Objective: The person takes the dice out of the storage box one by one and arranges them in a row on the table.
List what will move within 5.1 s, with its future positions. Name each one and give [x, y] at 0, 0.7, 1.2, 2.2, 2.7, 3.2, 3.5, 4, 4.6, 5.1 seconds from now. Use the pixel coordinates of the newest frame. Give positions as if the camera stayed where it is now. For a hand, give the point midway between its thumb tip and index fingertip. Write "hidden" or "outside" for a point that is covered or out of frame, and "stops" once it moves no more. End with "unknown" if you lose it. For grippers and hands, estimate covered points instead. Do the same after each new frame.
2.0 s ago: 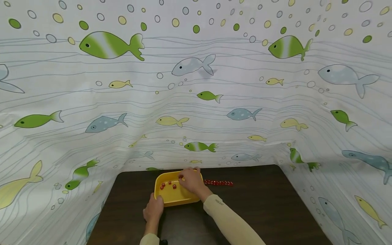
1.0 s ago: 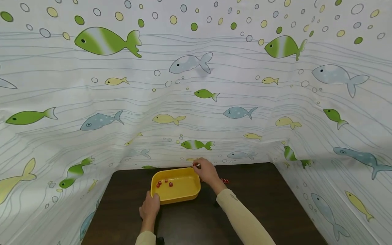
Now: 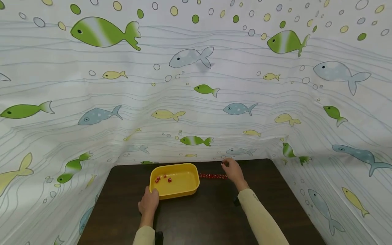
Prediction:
red die: [225, 163] [232, 174] [231, 176] stops
right hand: [219, 165] [228, 176] [227, 179] [225, 172] [204, 168] [174, 176] [166, 180] [158, 182] [156, 185] [160, 185]

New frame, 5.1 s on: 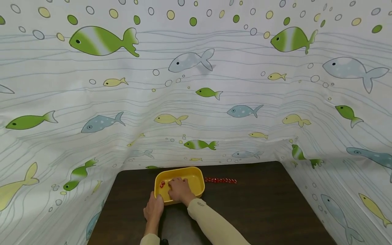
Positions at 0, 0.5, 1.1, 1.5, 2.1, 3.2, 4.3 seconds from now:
red die: hidden [167, 187] [168, 188] [171, 185] [176, 181] [204, 171] [228, 169]
right hand: [165, 189] [162, 193] [165, 196] [167, 193] [173, 185] [200, 174] [224, 172]

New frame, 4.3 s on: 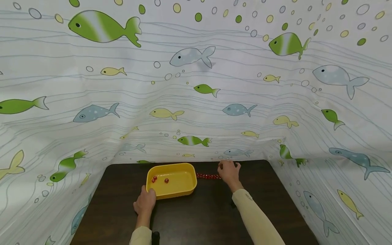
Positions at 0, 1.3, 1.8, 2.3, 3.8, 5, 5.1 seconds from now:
red die: [220, 165] [231, 175] [230, 175] stops
right hand: [216, 169] [227, 178] [226, 178] [226, 177] [171, 172] [151, 186] [151, 186]

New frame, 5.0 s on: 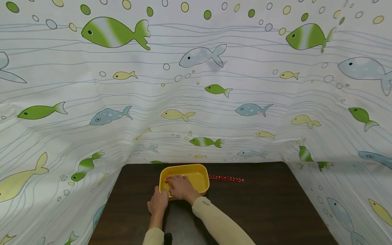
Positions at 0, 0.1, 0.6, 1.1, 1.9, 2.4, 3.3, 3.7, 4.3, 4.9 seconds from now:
red die: [168, 179] [168, 179] [169, 181] [170, 183] [172, 183] [174, 182] [187, 175] [193, 170] [212, 167] [231, 166]
right hand: [164, 186] [164, 186] [162, 187] [165, 187] [168, 189] [169, 186] [181, 177] [189, 172] [206, 169] [226, 169]

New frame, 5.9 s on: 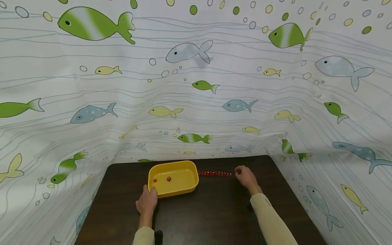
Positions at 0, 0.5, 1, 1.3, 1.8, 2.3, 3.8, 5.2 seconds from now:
right hand: [233, 174] [232, 176] [230, 174] [231, 172] [220, 167] [196, 165] [153, 188] [154, 187]

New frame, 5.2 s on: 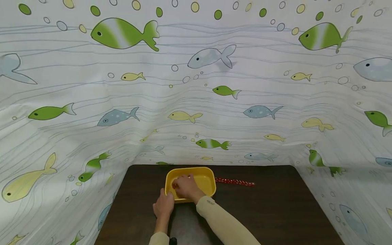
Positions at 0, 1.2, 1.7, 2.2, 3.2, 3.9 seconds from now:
red die: [175, 186] [183, 181] [195, 175] [212, 169] [248, 167] [263, 180]
right hand: [171, 190] [178, 187] [188, 179] [205, 173] [241, 169] [258, 182]

